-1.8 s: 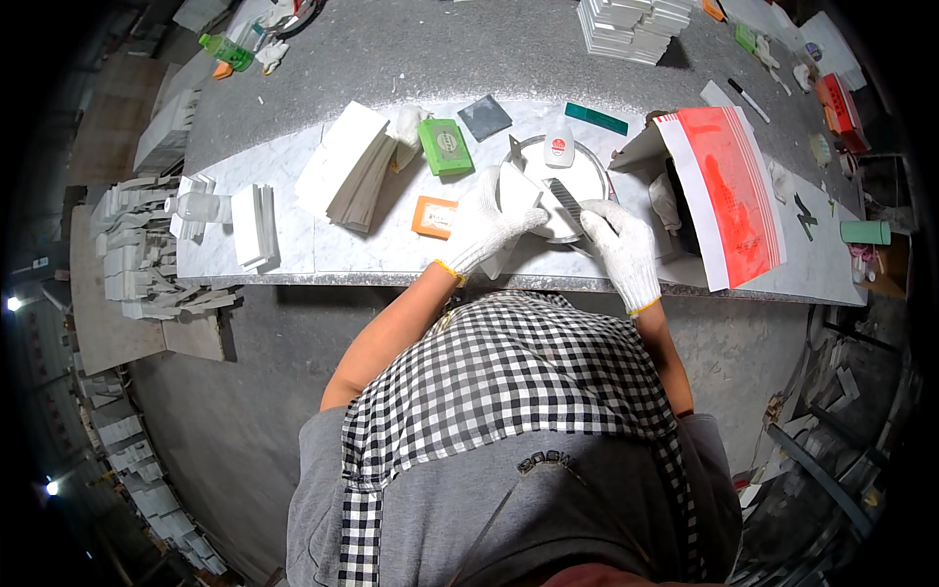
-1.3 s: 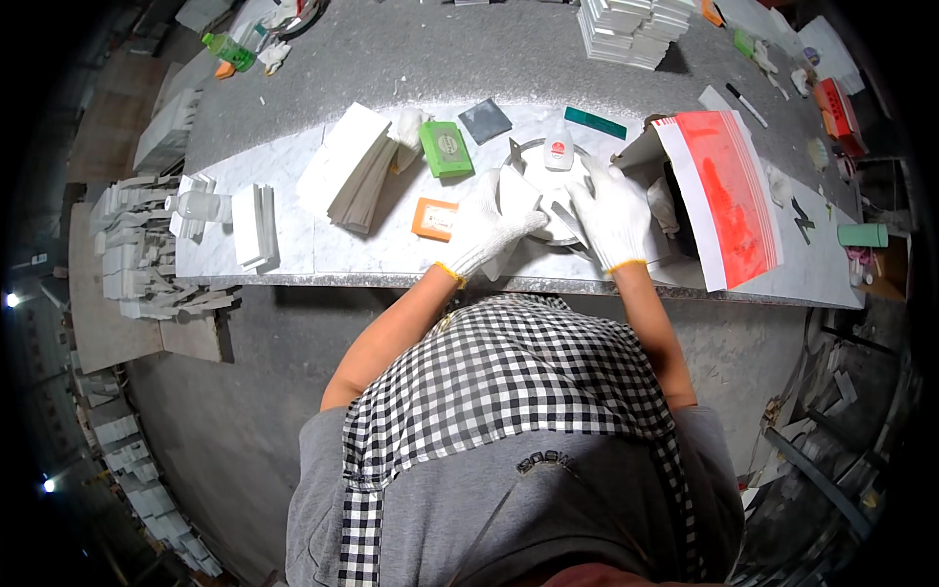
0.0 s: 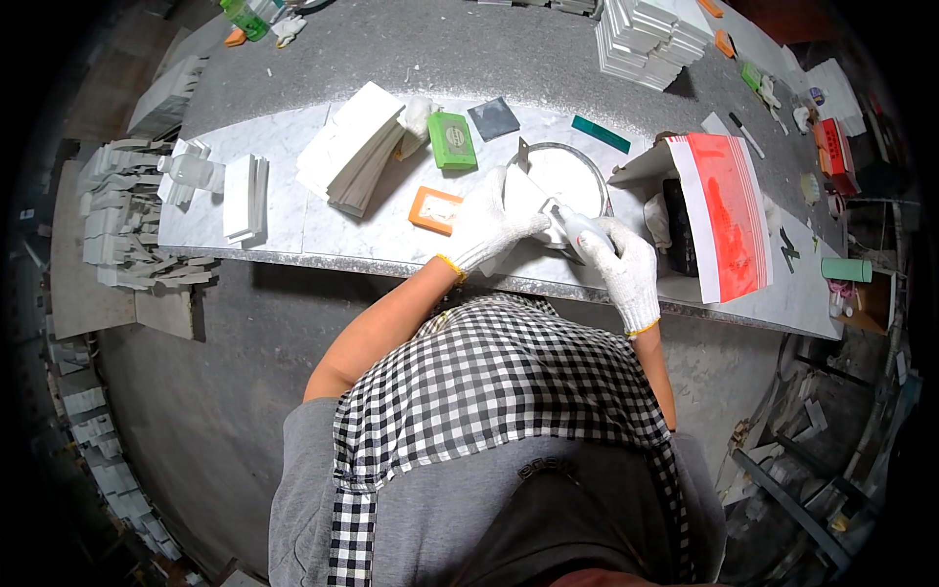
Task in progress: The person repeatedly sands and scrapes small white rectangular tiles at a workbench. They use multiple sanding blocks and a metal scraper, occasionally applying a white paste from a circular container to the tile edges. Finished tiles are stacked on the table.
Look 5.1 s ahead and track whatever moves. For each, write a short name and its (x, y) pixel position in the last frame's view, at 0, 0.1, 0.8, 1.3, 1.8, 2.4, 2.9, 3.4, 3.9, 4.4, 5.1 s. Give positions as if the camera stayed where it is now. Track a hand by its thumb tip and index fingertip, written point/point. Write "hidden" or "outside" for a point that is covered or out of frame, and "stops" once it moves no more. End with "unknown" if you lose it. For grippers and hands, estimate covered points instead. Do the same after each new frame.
white rectangular tile: (522, 203) (522, 202) (523, 201) (524, 201) (524, 201) (525, 200) (525, 200) (522, 198) (479, 174) (482, 165) (517, 175)
small glue bottle with red label: (582, 232) (582, 231) (582, 231) (583, 231) (583, 231) (584, 230) (584, 229) (595, 196) (608, 201) (609, 202) (579, 183)
left hand: (547, 224)/(514, 181) (547, 224)/(513, 180) (548, 224)/(516, 187) (549, 224)/(517, 186) (547, 225)/(514, 187) (548, 224)/(515, 185) (549, 226)/(513, 180) (540, 225)/(507, 171) (538, 165)/(545, 136) (553, 168)/(548, 133) (528, 205)/(500, 145)
right hand: (585, 234)/(586, 227) (584, 234)/(585, 227) (583, 235)/(585, 227) (582, 235)/(587, 227) (583, 234)/(590, 228) (581, 233)/(589, 228) (582, 232)/(589, 227) (594, 206)/(601, 196) (604, 209)/(614, 197) (602, 212)/(612, 202) (574, 190)/(583, 185)

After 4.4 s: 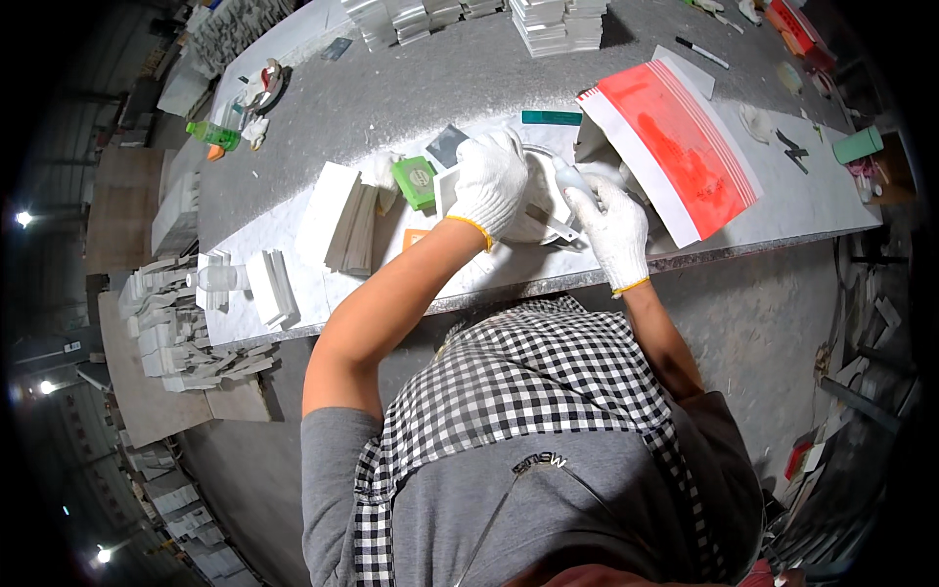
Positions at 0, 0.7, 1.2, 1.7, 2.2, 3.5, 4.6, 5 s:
white rectangular tile: (452, 194) (478, 193) (468, 212) (463, 215) (439, 282) (447, 268) stops
metal scraper blade: (552, 223) (552, 223) (552, 223) (540, 216) (478, 274) (466, 262) (459, 263) (478, 277)
small glue bottle with red label: (572, 182) (543, 175) stops
orange sanding block: (415, 239) (415, 239) (415, 239) (415, 239) (430, 242) (430, 211) stops
left hand: (517, 171)/(499, 140) (498, 216)/(454, 171) (498, 239)/(441, 175) (492, 238)/(435, 179) (453, 274)/(443, 251) (463, 292)/(428, 243) stops
right hand: (570, 194)/(581, 180) (541, 184)/(551, 174) (544, 195)/(557, 186) (548, 224)/(559, 217) (496, 283)/(501, 270) (485, 276)/(490, 274) (473, 276)/(484, 275) (497, 292)/(505, 291)

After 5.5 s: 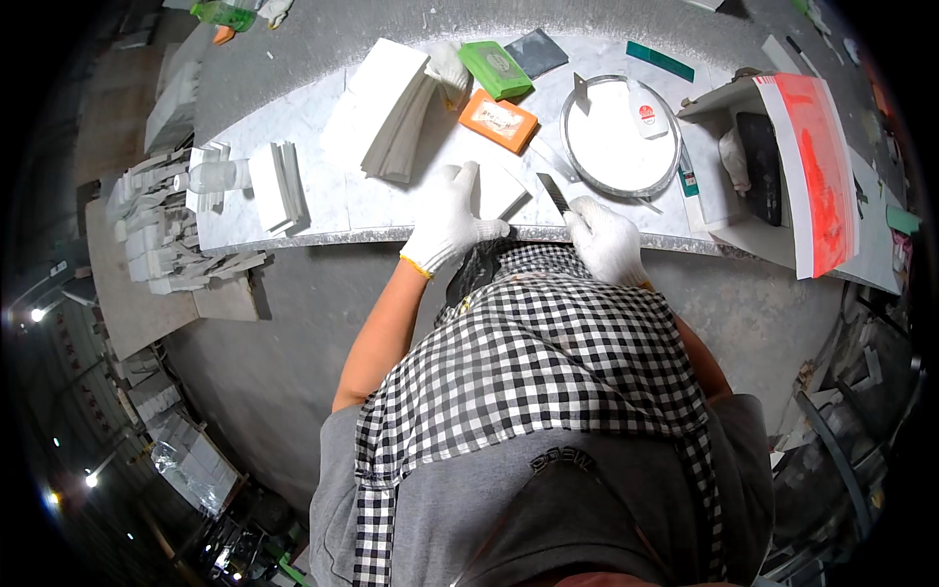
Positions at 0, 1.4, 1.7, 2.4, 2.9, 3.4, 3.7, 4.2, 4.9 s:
white rectangular tile: (494, 192) (491, 215) (495, 199) (497, 184) (506, 192) stops
metal scraper blade: (553, 194) (534, 164) (542, 168) (531, 183) (541, 206) stops
left hand: (495, 226)/(472, 167) (496, 215)/(503, 205) (488, 218)/(485, 200) (476, 196)/(480, 173) (499, 223)/(491, 182) stops
right hand: (569, 217)/(573, 210) (553, 188)/(545, 185) (560, 190)/(555, 184) (556, 205)/(547, 208) (563, 221)/(559, 224) (558, 222)/(557, 223) (560, 225)/(560, 226) (551, 231)/(556, 240) (550, 229)/(553, 241)

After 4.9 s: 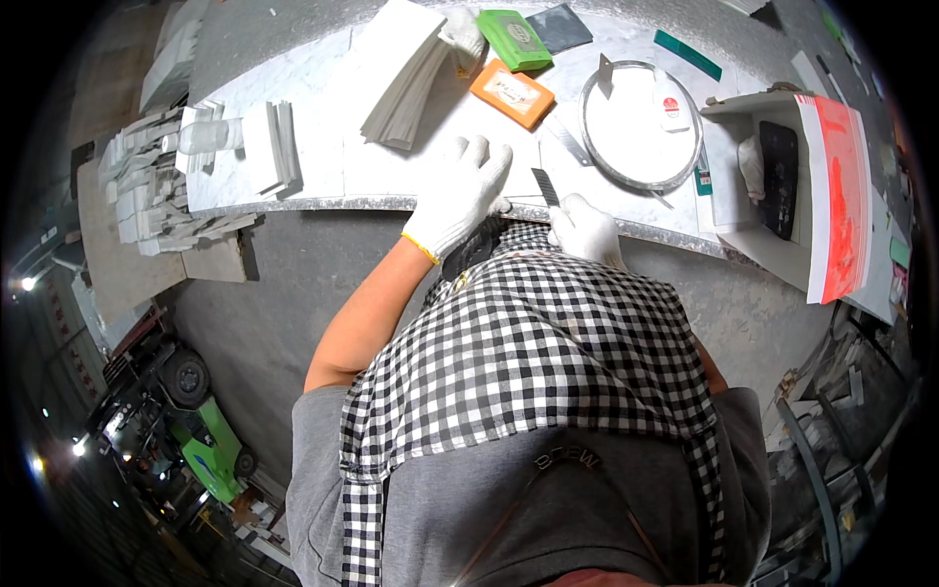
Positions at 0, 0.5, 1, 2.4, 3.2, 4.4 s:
white rectangular tile: (516, 170) (514, 171) (514, 171) (492, 131) (512, 151) (587, 170)
metal scraper blade: (546, 188) (538, 182) (553, 192) hidden (644, 143) (659, 132)
left hand: (502, 200)/(503, 152) (503, 201)/(506, 151) (501, 202)/(506, 150) (517, 169)/(467, 141) (520, 196)/(499, 140) (568, 141)/(605, 156)
right hand: (555, 211)/(557, 223) (545, 203)/(544, 215) (567, 213)/(566, 220) (613, 191)/(613, 196) (663, 157)/(663, 152) (676, 164)/(672, 151)

